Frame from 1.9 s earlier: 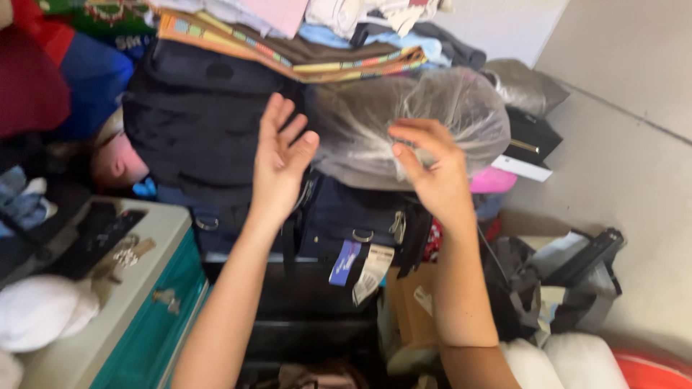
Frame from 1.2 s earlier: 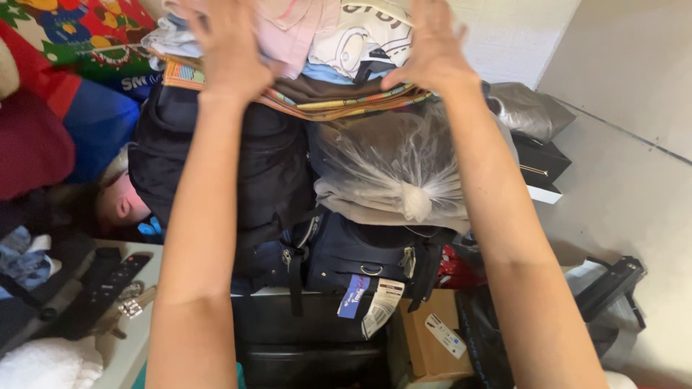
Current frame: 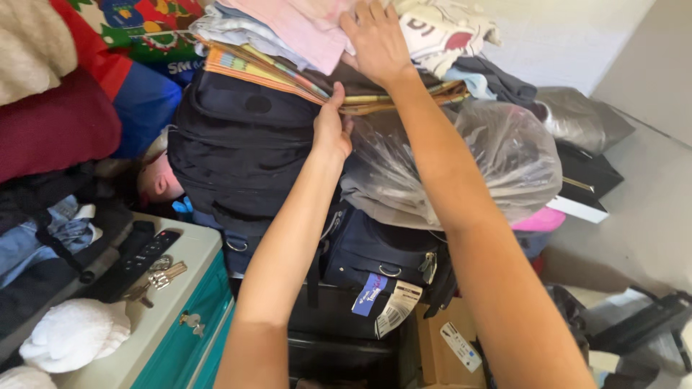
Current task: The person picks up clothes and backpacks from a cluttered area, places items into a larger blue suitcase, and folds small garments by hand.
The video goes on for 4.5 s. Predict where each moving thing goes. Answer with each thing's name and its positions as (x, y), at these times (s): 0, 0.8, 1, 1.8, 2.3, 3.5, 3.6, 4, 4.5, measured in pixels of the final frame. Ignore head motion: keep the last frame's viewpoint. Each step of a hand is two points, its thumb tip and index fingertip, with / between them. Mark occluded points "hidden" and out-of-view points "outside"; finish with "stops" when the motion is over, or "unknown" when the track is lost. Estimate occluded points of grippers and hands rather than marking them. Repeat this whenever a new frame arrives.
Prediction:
stack of folded towels and linens: (335, 45) (329, 44) (331, 48) (288, 111) (237, 228) hidden hidden hidden hidden
left hand: (339, 86)/(344, 90) (344, 100)/(336, 84) (344, 113)/(335, 100) (373, 180)/(371, 162) (296, 225)/(294, 202) outside outside unknown
right hand: (345, 59)/(346, 20) (352, 49)/(330, 26) (353, 51)/(331, 29) (352, 101)/(362, 66) (406, 170)/(419, 144) unknown

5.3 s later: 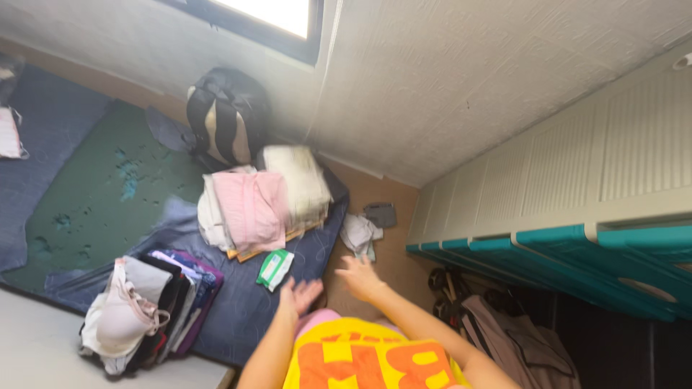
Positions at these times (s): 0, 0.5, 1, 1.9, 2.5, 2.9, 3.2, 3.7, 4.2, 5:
left hand: (292, 270)/(309, 275) (352, 223)/(361, 225) (491, 294)/(495, 301) outside outside outside outside outside outside outside
right hand: (346, 289)/(336, 271) (384, 293)/(385, 278) (513, 337)/(519, 325) outside outside outside outside unknown

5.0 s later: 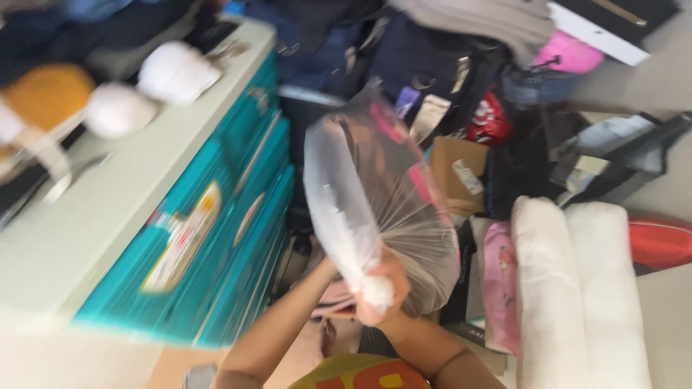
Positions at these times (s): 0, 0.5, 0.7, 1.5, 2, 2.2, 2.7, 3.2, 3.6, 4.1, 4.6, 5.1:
knotted clear plastic bag of clothes: (381, 205) (299, 363) (262, 387) outside (151, 386) stops
grey briefs: hidden outside outside outside hidden hidden hidden hidden (196, 360) outside outside outside
left hand: (351, 231)/(347, 208) outside outside outside outside outside outside (212, 388)/outside outside outside outside outside
right hand: (345, 271)/(357, 266) outside/(268, 382) outside outside outside outside outside (191, 375)/(185, 356) (205, 368)/(206, 356) outside outside outside

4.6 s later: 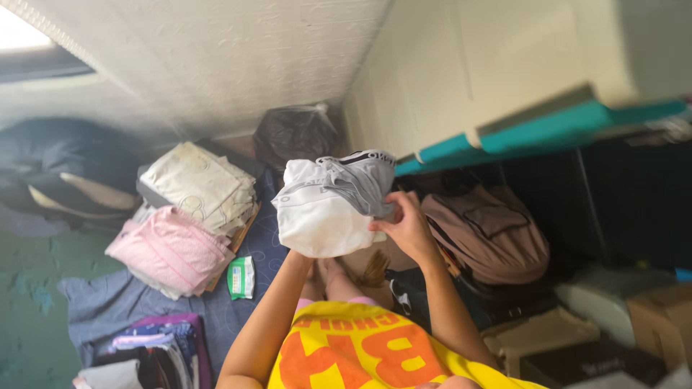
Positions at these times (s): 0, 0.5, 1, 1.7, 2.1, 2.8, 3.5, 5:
grey briefs: (365, 182) (470, 233) (602, 213) outside outside outside hidden hidden
white briefs with lettered waistband: (319, 214) (400, 245) (488, 231) (545, 223) (527, 210) (637, 199) outside outside
plain white underwear: (299, 173) (387, 165) (430, 136) (412, 142) (387, 133) (440, 148) (463, 168) (504, 116)
mint green underwear: hidden hidden (476, 276) hidden hidden hidden (522, 226) (437, 273)
left hand: (330, 211)/(329, 199) (395, 215)/(399, 196) (432, 181)/(427, 159) (475, 198)/(465, 174) (449, 199)/(437, 181) (501, 207)/(487, 170) (480, 172)/(465, 146) (444, 232)/(450, 207)
right hand: (371, 222)/(386, 203) (452, 259)/(463, 219) (609, 212)/(577, 194) (634, 145)/outside (470, 246)/(469, 184) (498, 211)/(520, 162) (645, 91)/outside (573, 105)/(535, 82)

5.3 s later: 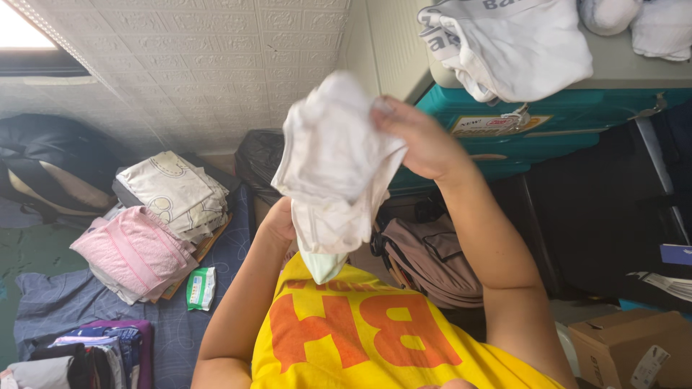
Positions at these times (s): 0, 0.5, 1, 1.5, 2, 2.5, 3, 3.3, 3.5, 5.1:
plain white underwear: (335, 146) (324, 176) (340, 174) (344, 200) (330, 148) (337, 180) (436, 102) (506, 47) (519, 105) (519, 105)
mint green underwear: (324, 265) (323, 251) (324, 255) (318, 258) (332, 249) (339, 254) (342, 200) (345, 186) (361, 175) (524, 38)
left hand: (312, 197)/(330, 184) (315, 189)/(333, 177) (318, 198)/(333, 179) (328, 222)/(338, 170) (324, 217)/(337, 183) (329, 240)/(346, 197) (347, 189)/(359, 180) (349, 167)/(361, 160) (367, 165)/(378, 154) (505, 37)/outside
right hand: (379, 114)/(359, 107) (332, 166)/(331, 161) (363, 170)/(359, 163) (359, 199)/(356, 166) (355, 171)/(338, 159) (364, 216)/(347, 178) unknown

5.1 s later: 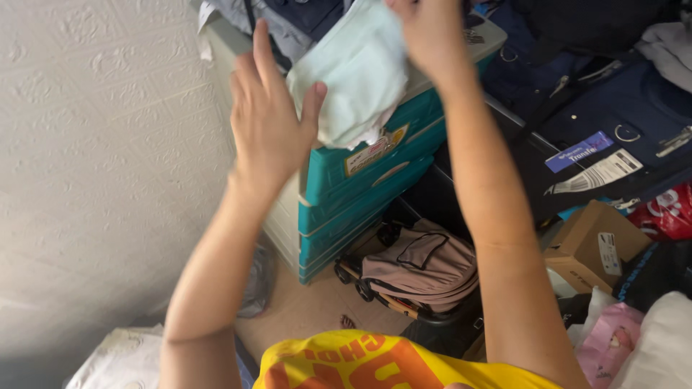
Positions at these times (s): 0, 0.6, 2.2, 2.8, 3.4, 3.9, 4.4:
black backpack: (584, 27) (584, 27) outside outside (521, 152) (379, 323) (289, 316)
mint green underwear: (351, 76) (326, 77) hidden hidden (371, 55) (371, 55) hidden
left hand: (325, 93)/(276, 39) (345, 133)/(359, 95) (608, 3)/outside (493, 63)/(492, 59) (404, 165)/(417, 166) (330, 313)/(352, 316) (229, 331)/(239, 338)
right hand: (387, 0)/outside (360, 66)/(364, 56) outside (593, 36)/(634, 49) (498, 271)/(522, 293) (386, 319)/(404, 336) (288, 321)/(294, 311)

